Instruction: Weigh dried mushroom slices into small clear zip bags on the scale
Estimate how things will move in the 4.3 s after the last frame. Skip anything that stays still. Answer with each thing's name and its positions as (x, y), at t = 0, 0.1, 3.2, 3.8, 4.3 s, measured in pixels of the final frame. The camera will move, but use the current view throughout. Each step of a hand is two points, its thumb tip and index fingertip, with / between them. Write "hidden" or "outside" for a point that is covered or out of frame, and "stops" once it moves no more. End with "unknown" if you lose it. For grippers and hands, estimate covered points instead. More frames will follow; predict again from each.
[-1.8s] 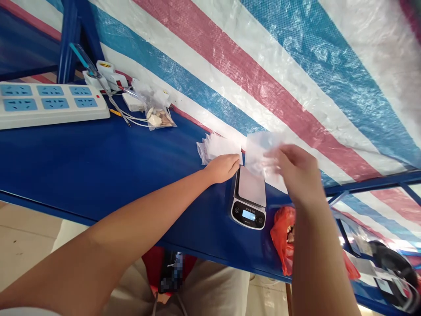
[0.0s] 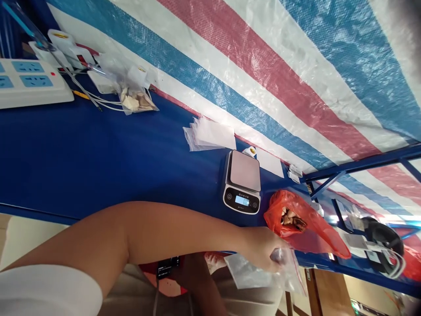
clear zip bag: (264, 270) (263, 270) (248, 284) (240, 285) (243, 280)
left hand: (279, 276)/(280, 264) (278, 274)/(280, 262) (286, 304)/(299, 295) (297, 305)/(285, 295) (285, 304)/(306, 284)

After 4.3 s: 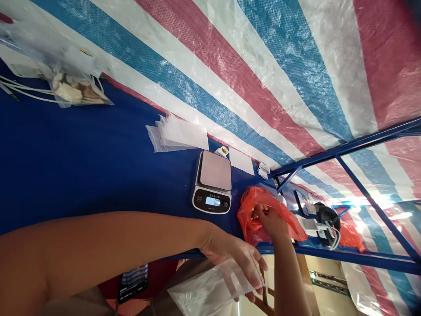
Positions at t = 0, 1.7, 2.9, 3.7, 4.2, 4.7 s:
clear zip bag: (210, 288) (216, 277) (219, 278) (215, 275) (214, 272) (217, 276)
handful of dried mushroom slices: (261, 212) (262, 262) (208, 287) (217, 275) (212, 274) (208, 278)
left hand: (248, 305)/(269, 278) (243, 300)/(260, 267) (251, 288)/(261, 278) (252, 257)/(260, 262) (254, 251)/(258, 267) (261, 238)/(259, 261)
right hand: (258, 203)/(258, 208) (280, 274)/(269, 276) (265, 238)/(258, 237) (250, 270)/(244, 264) (242, 266)/(242, 281) (249, 261)/(238, 270)

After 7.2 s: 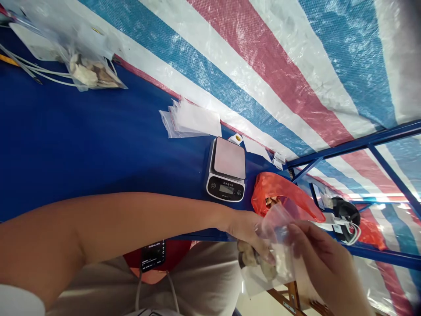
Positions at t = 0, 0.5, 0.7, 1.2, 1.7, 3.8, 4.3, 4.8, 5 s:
clear zip bag: (270, 253) (310, 244) (311, 239) (301, 242) (304, 241) (237, 165) stops
handful of dried mushroom slices: (263, 258) (295, 243) (292, 232) (291, 237) (289, 235) (232, 159) stops

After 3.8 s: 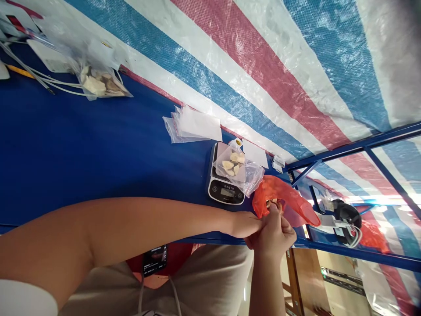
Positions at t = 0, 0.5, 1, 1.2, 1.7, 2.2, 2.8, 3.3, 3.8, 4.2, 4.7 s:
clear zip bag: (238, 169) (238, 169) (238, 169) (238, 169) (235, 162) (201, 113) (209, 107) (213, 93) (121, 150) (150, 137) (197, 124)
handful of dried mushroom slices: (233, 163) (233, 163) (233, 163) (231, 161) (225, 156) (188, 102) (200, 120) (195, 151) (233, 146) (248, 147) (249, 148)
right hand: (271, 205)/(270, 229) (267, 209)/(270, 235) (270, 189)/(276, 189) (265, 178)/(274, 177) (263, 157)/(266, 155) (227, 131)/(223, 133) (214, 137)/(201, 134) (217, 134)/(201, 136) (244, 133)/(237, 138) (262, 134)/(254, 139) (264, 136)/(255, 139)

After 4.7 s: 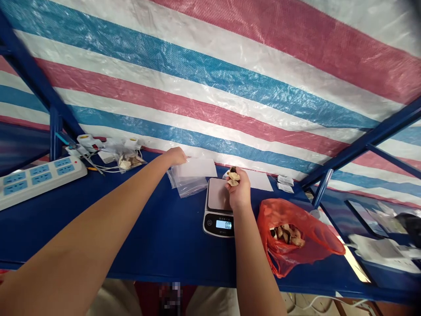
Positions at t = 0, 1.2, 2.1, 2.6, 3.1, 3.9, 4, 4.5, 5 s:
clear zip bag: hidden (163, 180) (181, 229) (164, 240) (161, 268) outside outside (220, 294) (235, 296)
handful of dried mushroom slices: (233, 178) (228, 179) (209, 192) (203, 200) (202, 204) (200, 256) (202, 257) (263, 279) (238, 299)
left hand: (190, 164)/(188, 161) (158, 160)/(156, 150) (187, 205)/(194, 198) (182, 204)/(202, 199) (185, 239)/(195, 219) outside/(209, 262) outside/(215, 261) (256, 303)/(270, 299) (258, 296)/(282, 310)
right hand: (237, 167)/(236, 170) (229, 169)/(230, 171) (205, 190)/(203, 189) (194, 201)/(196, 200) (180, 218)/(186, 208) (168, 303)/(173, 263) (177, 308)/(172, 263) (265, 284)/(255, 284) (266, 284)/(270, 276)

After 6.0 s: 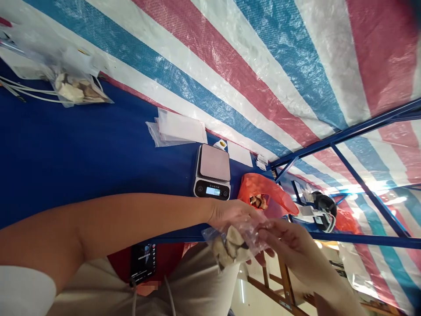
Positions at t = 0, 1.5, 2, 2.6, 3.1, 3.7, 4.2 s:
clear zip bag: (234, 241) (220, 168) stops
handful of dried mushroom slices: (230, 245) (215, 164) stops
left hand: (265, 227)/(268, 246) (248, 226)/(239, 219) (264, 231)/(237, 210) (248, 288)/(231, 255) (251, 278)/(229, 247) (250, 170)/(232, 180) (202, 143)/(187, 154)

